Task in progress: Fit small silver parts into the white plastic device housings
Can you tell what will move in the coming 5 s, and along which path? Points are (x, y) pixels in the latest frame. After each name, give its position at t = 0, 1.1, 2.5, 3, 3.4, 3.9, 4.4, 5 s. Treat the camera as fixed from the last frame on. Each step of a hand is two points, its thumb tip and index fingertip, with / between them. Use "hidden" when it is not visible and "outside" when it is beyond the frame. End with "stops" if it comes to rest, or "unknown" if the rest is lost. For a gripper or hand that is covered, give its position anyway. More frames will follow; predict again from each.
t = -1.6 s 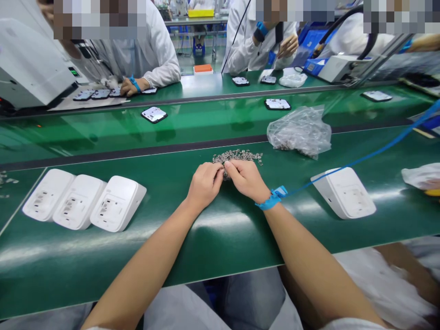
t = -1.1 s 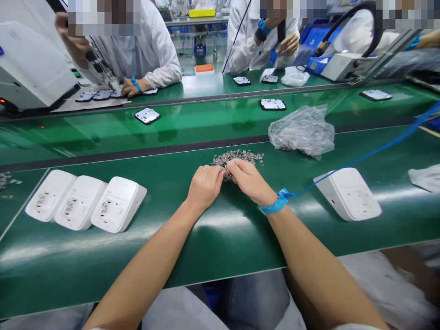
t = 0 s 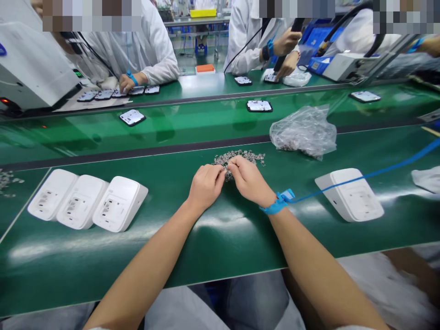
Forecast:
left hand: (225, 172)/(225, 174) (223, 173)/(223, 176) (235, 177)/(229, 174) (224, 169)/(225, 170) (225, 169)/(225, 173) (222, 168)/(223, 169) (224, 175)/(229, 177) (196, 163)/(199, 161)
right hand: (230, 164)/(230, 171) (228, 163)/(233, 174) (230, 166)/(228, 164) (228, 164)/(227, 163) (227, 171)/(225, 167) (230, 170)/(230, 165) (229, 169)/(231, 164) (279, 157)/(270, 157)

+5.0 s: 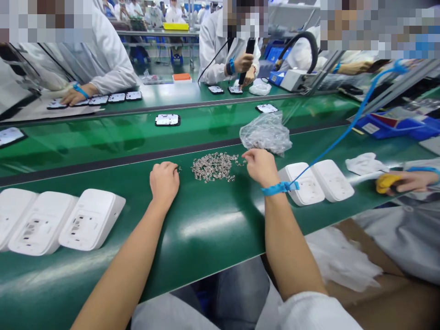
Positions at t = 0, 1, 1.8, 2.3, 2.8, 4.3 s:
white plastic device housing: (302, 183) (252, 197) (236, 229) (237, 228) (235, 227) (238, 225)
left hand: (176, 168)/(179, 166) (251, 231)/(253, 211) (232, 252)/(233, 245) (233, 252)/(230, 246) (234, 251)/(228, 244) (239, 257)/(232, 242)
right hand: (250, 157)/(243, 158) (260, 187)/(254, 188) (234, 212)/(231, 216) (233, 211)/(232, 213) (237, 211)/(233, 216) (241, 215)/(236, 220)

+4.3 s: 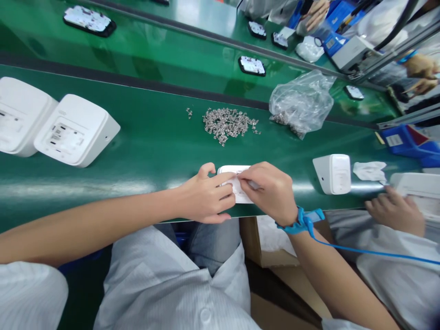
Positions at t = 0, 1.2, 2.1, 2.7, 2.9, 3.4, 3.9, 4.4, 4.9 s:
white plastic device housing: (238, 184) (241, 184) (236, 182) (132, 141) stops
white plastic device housing: (333, 174) (333, 174) (333, 174) (327, 182) (302, 192) (279, 190) (253, 183) (251, 188) (263, 184)
left hand: (229, 211)/(226, 198) (230, 217)/(226, 199) (231, 225)/(223, 203) (165, 181)/(158, 168) (248, 200)/(251, 186) (267, 212)/(269, 194) (259, 191)/(246, 191) (254, 167)/(255, 172) (259, 180)/(264, 175)
right hand: (245, 176)/(237, 179) (244, 173)/(242, 165) (238, 175)/(237, 160) (293, 170)/(314, 164) (287, 162)/(300, 153) (262, 133)/(263, 128) (265, 127)/(259, 121) (261, 165)/(258, 168) (276, 155)/(268, 157)

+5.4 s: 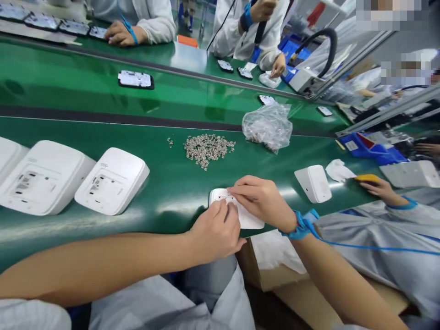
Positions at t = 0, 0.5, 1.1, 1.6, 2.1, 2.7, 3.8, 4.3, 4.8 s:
white plastic device housing: (236, 209) (230, 208) (229, 207) stops
right hand: (235, 192)/(228, 194) (230, 196)/(228, 200) (234, 196)/(230, 197) (236, 198)/(231, 200) (237, 204)/(228, 201) (239, 203)/(231, 200) (238, 205)/(229, 199) (239, 206)/(229, 200) (239, 209)/(224, 200)

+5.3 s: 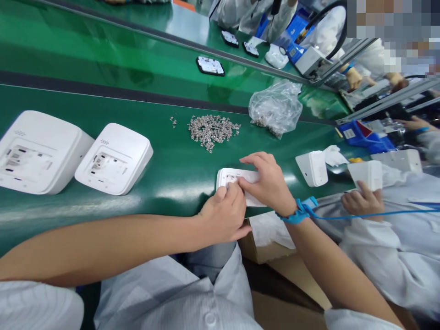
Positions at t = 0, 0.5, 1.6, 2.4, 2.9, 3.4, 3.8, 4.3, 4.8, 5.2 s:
white plastic device housing: (239, 187) (236, 187) (141, 172) (58, 139) stops
white plastic device housing: (312, 169) (312, 169) hidden (234, 190) (236, 189) (249, 183) stops
white plastic device housing: (41, 153) (41, 153) (20, 155) outside outside hidden hidden hidden hidden hidden
left hand: (250, 222)/(242, 190) (260, 233)/(247, 198) (172, 187)/(130, 178) (225, 226)/(225, 199) (241, 216)/(233, 199) (251, 131)/(243, 129) (245, 121)/(240, 125) (234, 136)/(234, 141) (252, 117)/(249, 118) (271, 116)/(253, 110)
right hand: (241, 176)/(239, 163) (235, 177)/(231, 167) unknown

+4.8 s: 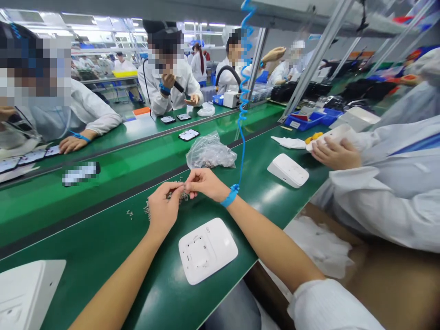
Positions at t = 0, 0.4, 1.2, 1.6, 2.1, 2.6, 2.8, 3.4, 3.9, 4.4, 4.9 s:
left hand: (184, 186)/(184, 185) (187, 187)/(180, 182) (222, 303)/(207, 274) (219, 299)/(206, 275) (220, 301)/(207, 277) (228, 311)/(210, 269) (228, 310)/(210, 268) (231, 317)/(211, 266) (233, 321)/(212, 269) (234, 321)/(212, 273) (231, 321)/(210, 275)
right hand: (184, 186)/(188, 186) (189, 194)/(184, 189) (198, 241)/(199, 242) (199, 243)/(198, 245) (199, 239)/(199, 241) (201, 242)/(198, 246) (200, 242)/(198, 247) (205, 238)/(201, 245) (204, 245)/(201, 251) (205, 247)/(199, 252) (204, 242)/(201, 235)

